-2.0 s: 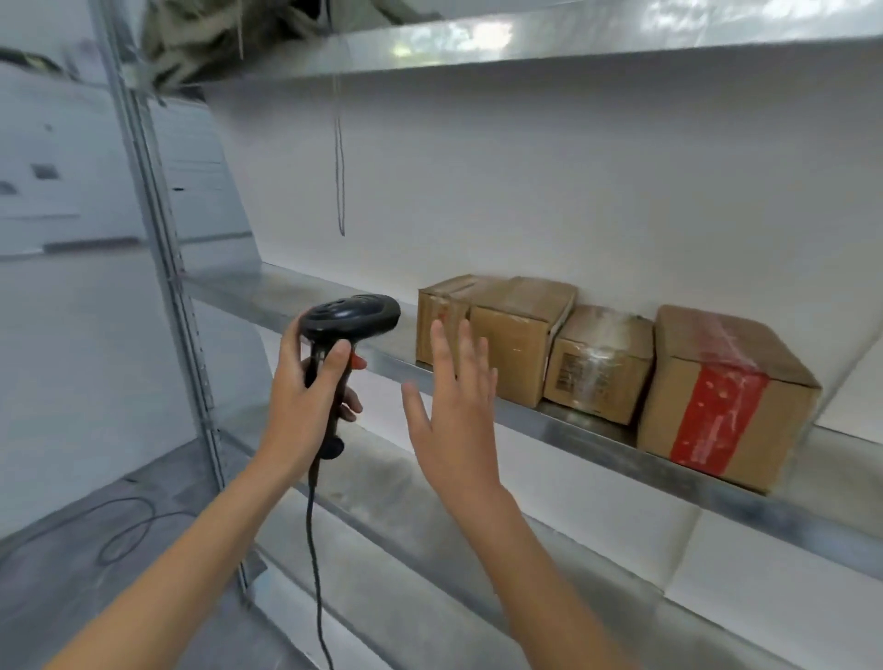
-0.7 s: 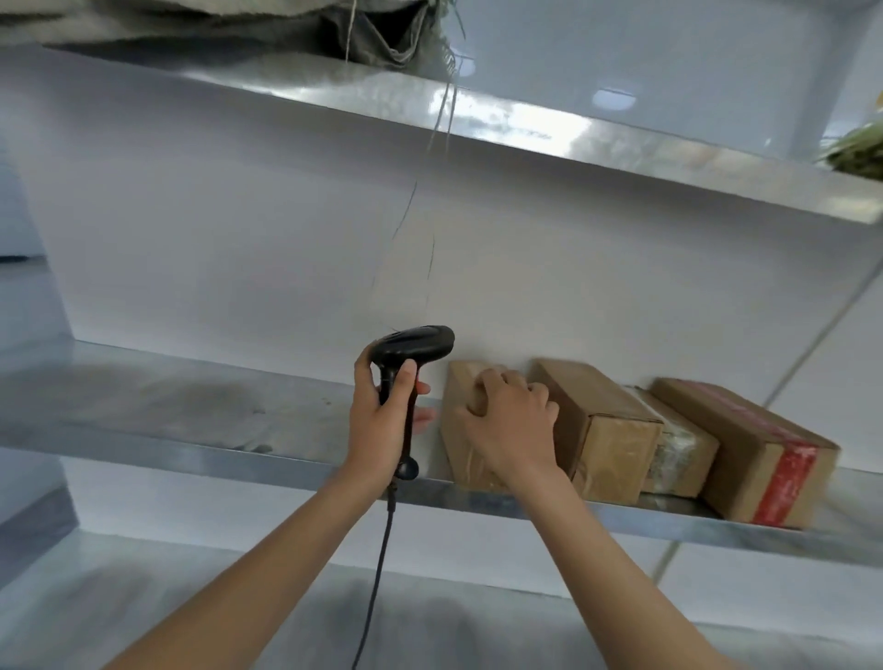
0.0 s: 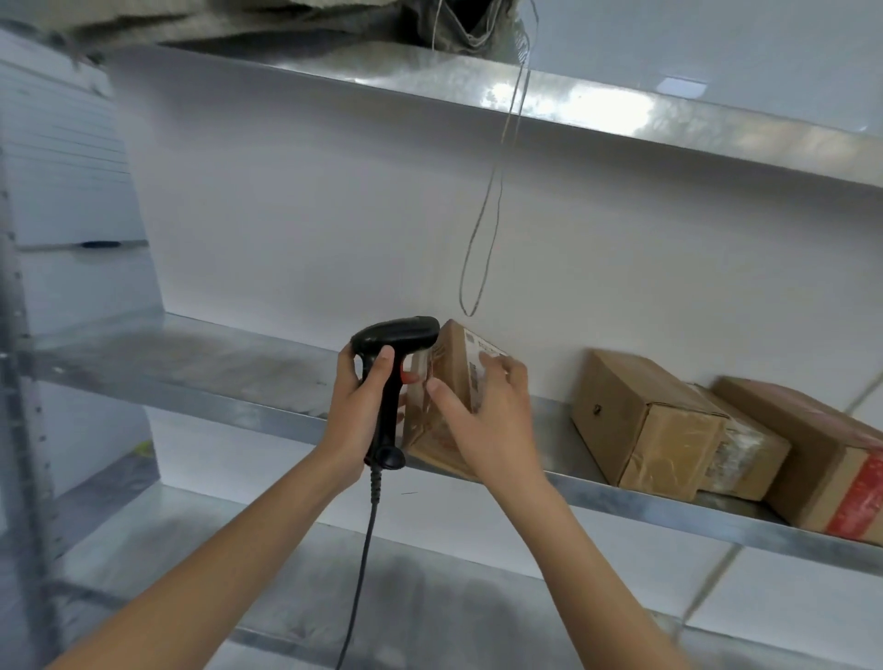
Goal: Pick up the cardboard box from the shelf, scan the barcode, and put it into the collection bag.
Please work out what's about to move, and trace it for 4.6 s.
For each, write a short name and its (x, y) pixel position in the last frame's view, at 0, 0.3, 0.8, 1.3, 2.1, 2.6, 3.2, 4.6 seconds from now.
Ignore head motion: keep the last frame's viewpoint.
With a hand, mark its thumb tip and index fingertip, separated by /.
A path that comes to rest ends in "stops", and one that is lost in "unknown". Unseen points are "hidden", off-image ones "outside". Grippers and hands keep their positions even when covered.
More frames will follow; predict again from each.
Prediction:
black handheld barcode scanner: (388, 365) (374, 371) (363, 385) (372, 415) (365, 447) (365, 439) (363, 438) (412, 487)
flat cardboard box with white label and yellow mark: (448, 397) (446, 404) (445, 413) (508, 399) (477, 410) (482, 413) (473, 425) (524, 404)
left hand: (387, 346)/(379, 334) (374, 359)/(368, 346) (354, 381)/(360, 357) (379, 437)/(362, 373) (347, 480)/(360, 387) (354, 470)/(356, 381) (367, 454)/(359, 405) (416, 522)/(392, 440)
right hand: (431, 374)/(476, 343) (421, 383)/(444, 363) (461, 424)/(491, 374) (530, 414)/(564, 363) (501, 424)/(522, 371) (505, 426)/(529, 377) (430, 486)/(529, 404) (467, 447)/(568, 402)

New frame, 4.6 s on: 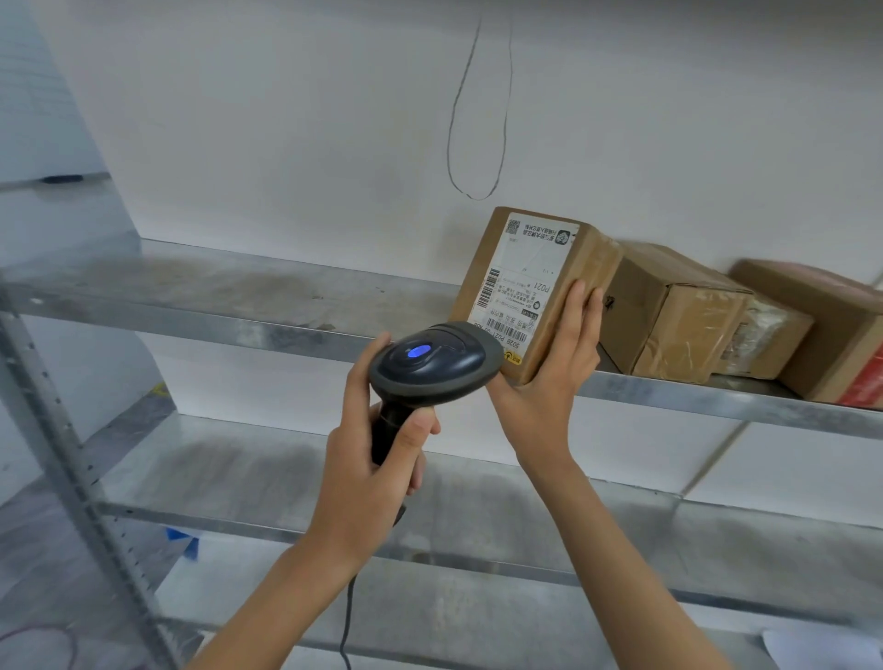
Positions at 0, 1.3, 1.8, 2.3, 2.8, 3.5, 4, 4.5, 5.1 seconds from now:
black handheld barcode scanner: (421, 380) outside outside outside outside outside outside outside (652, 346)
flat cardboard box with white label and yellow mark: (534, 293) outside hidden outside outside outside hidden hidden hidden
left hand: (428, 412)/(395, 336) outside outside outside outside outside outside outside/(842, 511) (689, 348)/(616, 321)
right hand: (475, 343)/(583, 286) outside unknown

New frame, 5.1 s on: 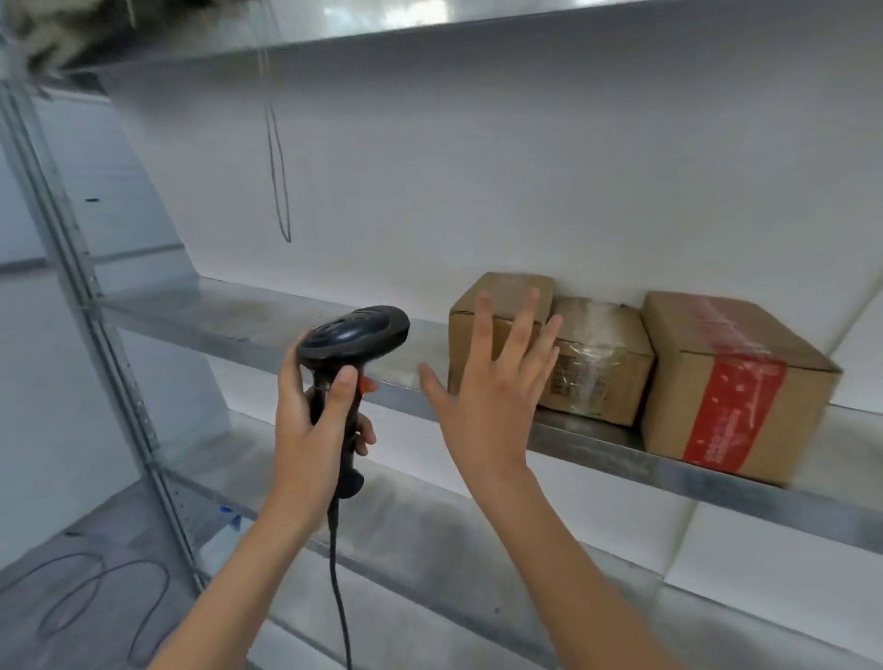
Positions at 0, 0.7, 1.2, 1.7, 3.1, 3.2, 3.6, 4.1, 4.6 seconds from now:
black handheld barcode scanner: (342, 362) (299, 337) (216, 385) (195, 446) (253, 507) (252, 512) (246, 530) (271, 556) (256, 558)
cardboard box with label marked A68: (497, 318) (430, 326) (289, 378) (292, 443) (320, 548) (333, 561) (380, 573) (385, 578) (377, 594)
left hand: (350, 364)/(334, 339) (289, 343)/(308, 327) (196, 382)/(231, 366) (166, 441)/(222, 421) (240, 508)/(265, 489) (236, 511)/(275, 490) (233, 531)/(268, 506) (256, 577)/(281, 527) (234, 579)/(272, 526)
right hand: (422, 365)/(487, 299) (390, 352)/(431, 312) (242, 440)/(320, 421) (207, 486)/(355, 468) (258, 573)/(384, 537) (279, 581)/(389, 546) (367, 612)/(446, 582) (366, 616)/(444, 589) (363, 631)/(442, 603)

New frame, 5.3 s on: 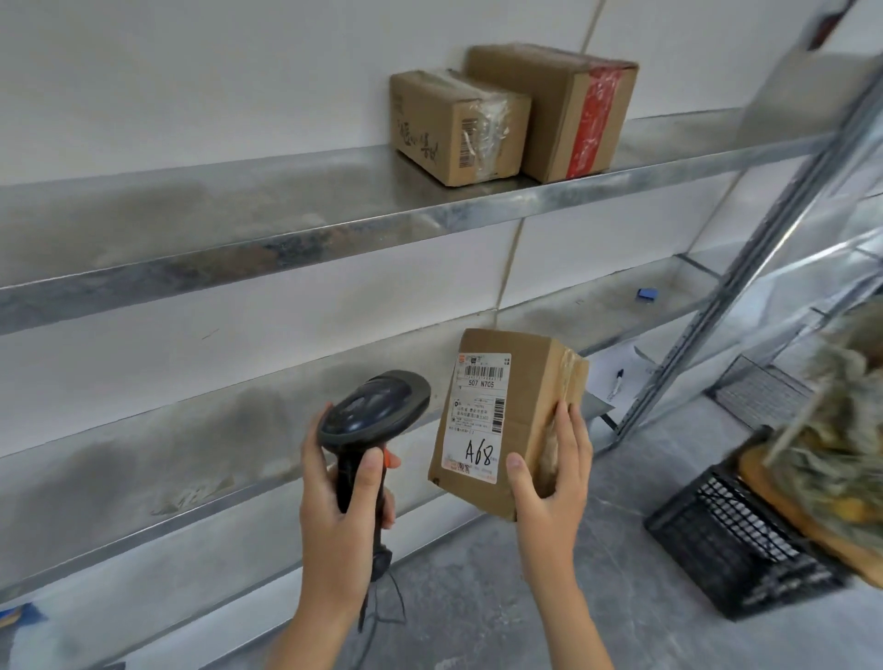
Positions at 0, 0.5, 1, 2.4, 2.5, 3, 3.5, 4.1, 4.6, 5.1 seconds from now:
black handheld barcode scanner: (366, 431) (497, 445) (843, 433) outside outside outside (779, 356) (584, 246) (387, 121) (381, 131)
cardboard box with label marked A68: (508, 421) (628, 507) outside outside outside outside outside hidden hidden hidden
small clear-taped cardboard box with black calligraphy: (459, 127) (459, 127) (459, 127) (459, 127) (459, 127) (459, 127) (459, 127) (459, 127) (439, 125) (442, 133)
left hand: (378, 440)/(353, 412) (508, 461)/(493, 419) (860, 449)/(842, 415) outside outside outside (801, 362)/(755, 339) (621, 254)/(538, 209) (415, 118)/(349, 84) (405, 131)/(351, 106)
right hand: (513, 457)/(559, 400) (647, 546)/(704, 507) outside outside outside outside (858, 368)/(832, 334) (590, 273)/(619, 179) (416, 120)/(444, 68) (433, 108)/(454, 86)

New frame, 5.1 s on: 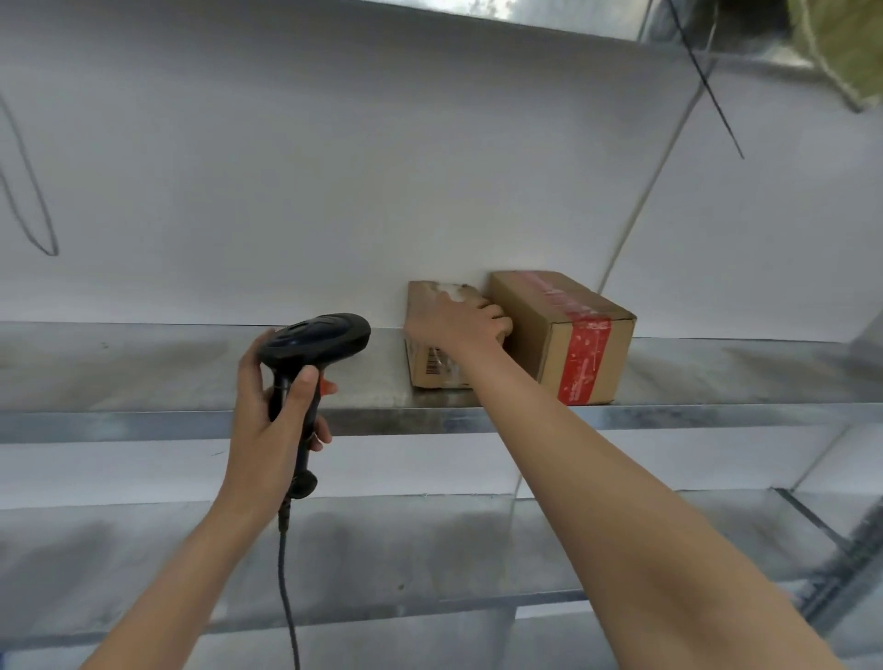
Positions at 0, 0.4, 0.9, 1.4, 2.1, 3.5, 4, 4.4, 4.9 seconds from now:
black handheld barcode scanner: (302, 361) (269, 350) (202, 354) (54, 357) (26, 374) outside outside outside outside
small clear-taped cardboard box with black calligraphy: (441, 334) (429, 334) (316, 338) (232, 346) (250, 364) (286, 534) (293, 542) (284, 553) (245, 576)
left hand: (311, 368)/(293, 334) (274, 350)/(262, 328) (183, 339)/(197, 328) (22, 352)/(55, 335) outside/(37, 355) outside outside outside outside
right hand: (415, 323)/(452, 303) (402, 328)/(432, 303) (268, 348)/(318, 297) (141, 397)/(244, 287) (221, 401)/(257, 325) (164, 640)/(275, 540) (164, 649)/(280, 552) (151, 661)/(269, 564) outside/(241, 550)

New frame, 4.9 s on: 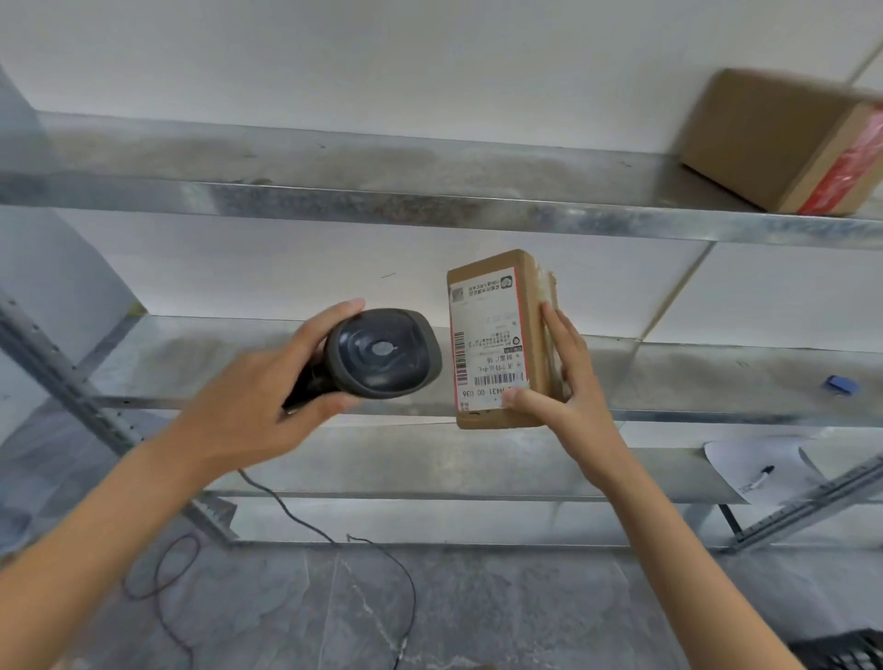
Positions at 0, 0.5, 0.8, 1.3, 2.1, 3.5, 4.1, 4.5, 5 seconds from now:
black handheld barcode scanner: (370, 356) (391, 363) (391, 358) (381, 345) (380, 332) outside outside outside outside
small clear-taped cardboard box with black calligraphy: (502, 340) (509, 339) (507, 337) (506, 331) (502, 329) outside outside outside outside
left hand: (358, 393)/(356, 292) (375, 397)/(392, 301) (375, 390)/(394, 295) (361, 375)/(383, 281) (359, 364)/(374, 271) outside outside outside outside
right hand: (503, 393)/(541, 300) (511, 392)/(546, 299) (508, 387)/(545, 298) (506, 377)/(542, 294) (505, 373)/(537, 293) outside outside outside outside

